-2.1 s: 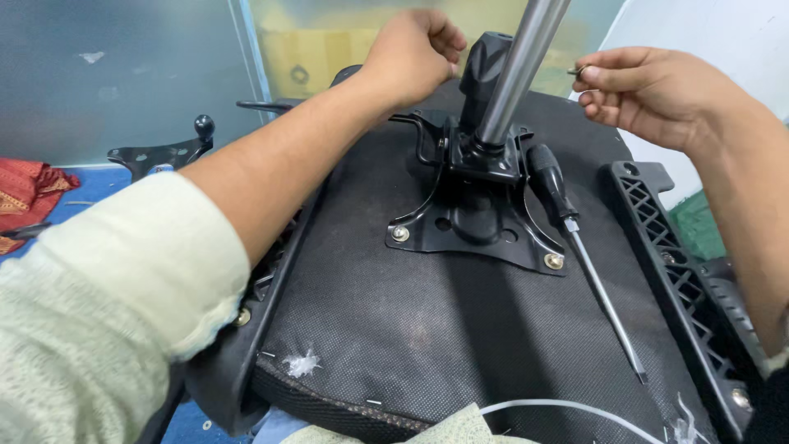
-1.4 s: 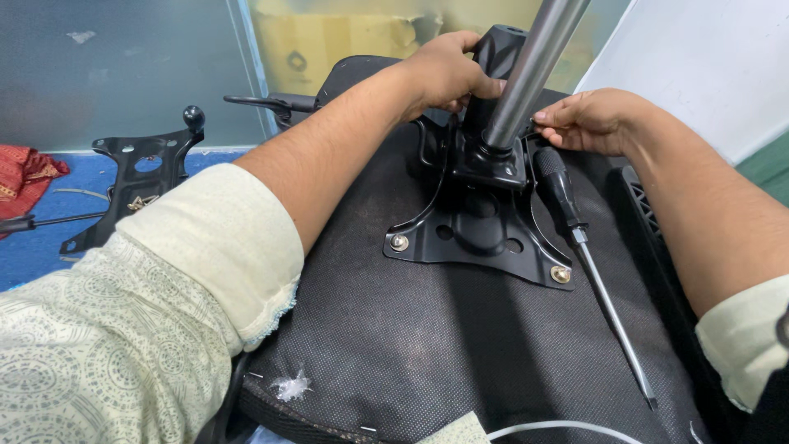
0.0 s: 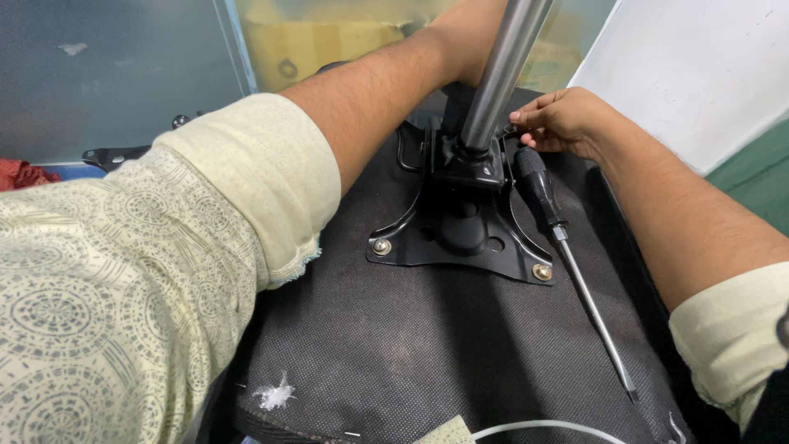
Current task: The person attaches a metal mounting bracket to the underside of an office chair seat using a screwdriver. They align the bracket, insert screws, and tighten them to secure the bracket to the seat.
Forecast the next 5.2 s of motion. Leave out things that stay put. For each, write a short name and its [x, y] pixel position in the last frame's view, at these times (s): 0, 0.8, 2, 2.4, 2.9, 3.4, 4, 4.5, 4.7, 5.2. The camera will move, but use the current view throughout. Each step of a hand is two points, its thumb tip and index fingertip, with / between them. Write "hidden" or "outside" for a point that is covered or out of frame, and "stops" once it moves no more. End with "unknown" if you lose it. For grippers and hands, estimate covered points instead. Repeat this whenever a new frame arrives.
left hand: [509, 69]/[510, 61] [507, 44]/[502, 43] [501, 74]/[504, 41] [521, 87]/[526, 91] outside outside [599, 104]/[589, 103] [547, 118]/[541, 116] [542, 120]/[535, 117] [546, 150]/[545, 150]
right hand: [516, 119]/[517, 123] [518, 121]/[520, 125] [523, 119]/[521, 126] [522, 120]/[522, 124] [523, 120]/[521, 124] [525, 119]/[522, 121] [534, 122]/[530, 120] [540, 124]/[532, 124] [542, 121]/[535, 122] [550, 121]/[530, 119]

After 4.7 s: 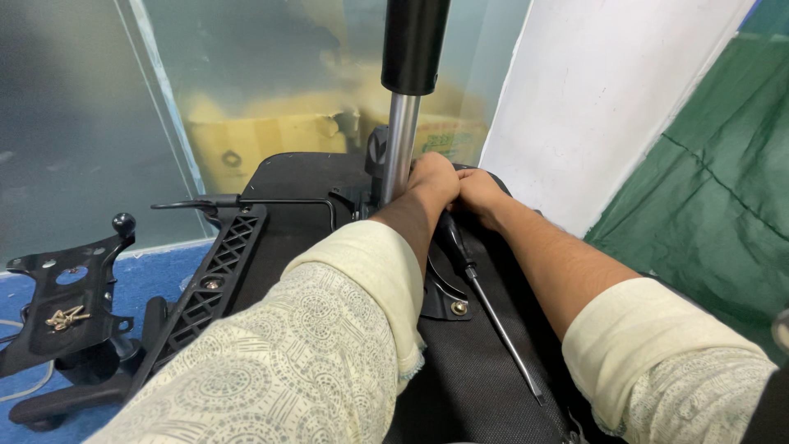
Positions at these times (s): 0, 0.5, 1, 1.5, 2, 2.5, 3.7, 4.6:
black-handled screwdriver: [476, 284] [476, 284] [476, 284] [476, 284] [493, 294] [498, 167] [490, 117] [468, 108]
left hand: [447, 184]/[442, 182] [449, 210]/[451, 209] [454, 213]/[454, 216] [454, 215]/[454, 213] [449, 221]/[450, 217] [446, 222]/[447, 218] [444, 229]/[445, 224] [444, 229]/[444, 223]
right hand: [446, 186]/[441, 186] [451, 186]/[436, 185] [448, 193]/[433, 188] [459, 191]/[450, 185] [452, 258]/[466, 248] [535, 117]/[528, 126] [530, 57]/[550, 48] [496, 37]/[511, 16]

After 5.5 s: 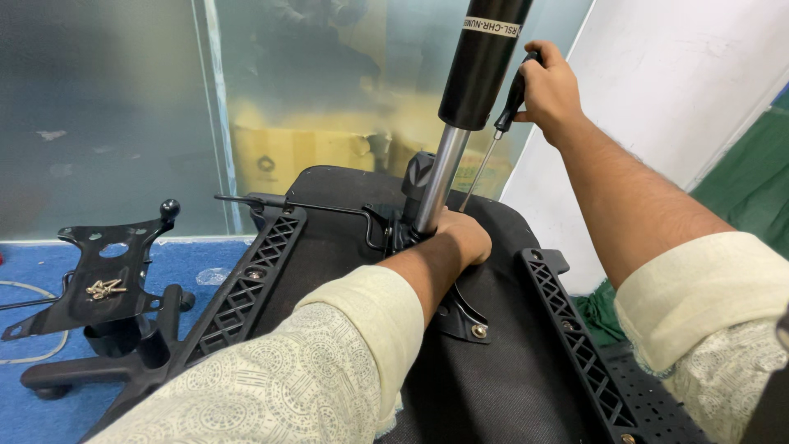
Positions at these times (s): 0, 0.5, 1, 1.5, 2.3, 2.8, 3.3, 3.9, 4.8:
black-handled screwdriver: [497, 137] [499, 141] [495, 142] [495, 140] [496, 143] [531, 167] [499, 230] [521, 250] [553, 253]
left hand: [476, 249]/[470, 247] [473, 248]/[469, 243] [474, 250]/[469, 246] [475, 248]/[472, 246] [471, 246]/[467, 244] [475, 244]/[471, 242] [485, 263]/[485, 260] [490, 228]/[488, 225] [482, 191]/[487, 197]
right hand: [522, 69]/[524, 47] [515, 75]/[527, 53] [513, 75]/[524, 50] [515, 77]/[527, 47] [506, 85]/[527, 58] [503, 95]/[506, 90] [450, 211]/[447, 207] [467, 201]/[467, 197] [487, 187]/[488, 190]

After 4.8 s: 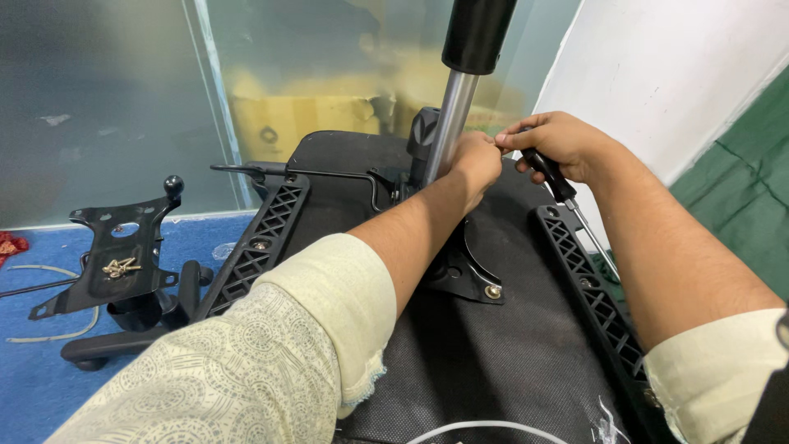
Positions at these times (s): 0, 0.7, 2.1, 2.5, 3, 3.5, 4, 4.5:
black-handled screwdriver: [573, 210] [572, 199] [582, 228] [567, 211] [550, 216] [549, 219] [548, 225] [556, 229]
small metal screw: [497, 141] [492, 142] [503, 155] [492, 154] [472, 177] [472, 180] [468, 181] hidden
left hand: [496, 146]/[501, 152] [495, 159]/[490, 161] [499, 157]/[492, 147] [494, 217]/[504, 203] [440, 169]/[448, 156] [449, 87]/[452, 95] [492, 123]/[492, 120] [544, 203]/[514, 208]
right hand: [501, 140]/[502, 144] [496, 142]/[502, 136] [510, 159]/[504, 163] [499, 147]/[502, 155] [474, 169]/[481, 178] [473, 173]/[485, 182] stops

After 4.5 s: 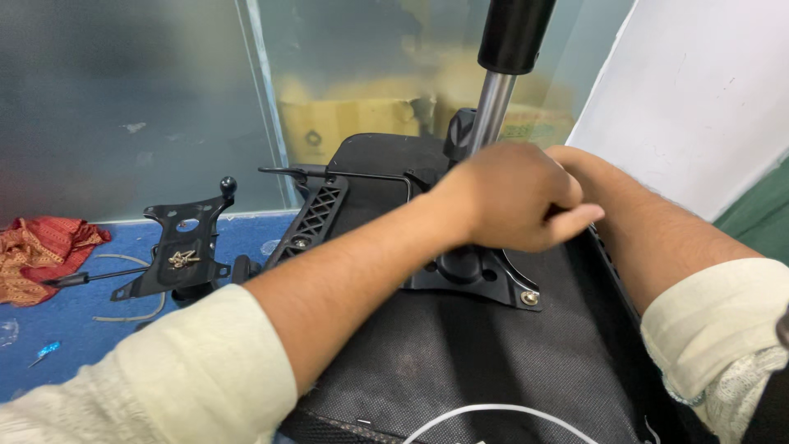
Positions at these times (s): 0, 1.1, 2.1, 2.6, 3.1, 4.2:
black-handled screwdriver: [594, 232] [587, 226] [587, 226] [583, 205] [593, 98] [563, 94]
left hand: [573, 205]/[542, 210] [538, 209]/[525, 202] [529, 217]/[532, 206] [543, 218]/[519, 207] stops
right hand: [506, 181]/[514, 190] [509, 176]/[508, 186] [508, 176]/[507, 183] [550, 142]/[552, 155] [635, 22]/[628, 37] [612, 23]/[610, 9]

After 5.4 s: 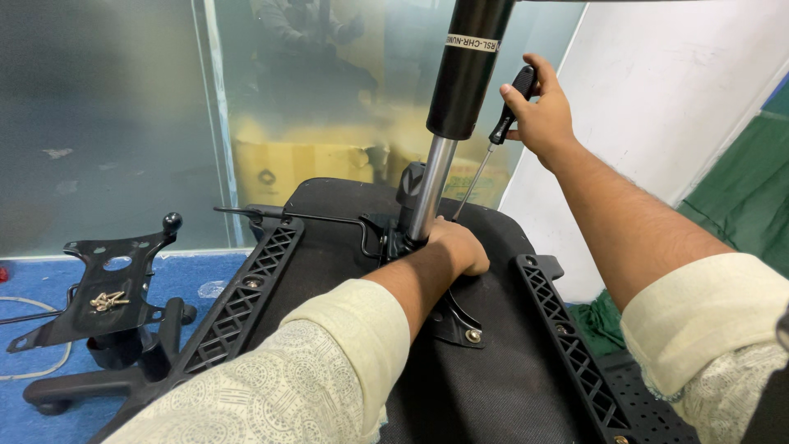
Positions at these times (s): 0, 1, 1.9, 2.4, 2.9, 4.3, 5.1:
right hand: [508, 91]/[530, 58] [506, 79]/[517, 71] [496, 82]/[512, 73] [503, 72]/[517, 79] [513, 76]/[517, 77] [516, 81]/[520, 80] [505, 86]/[514, 81]

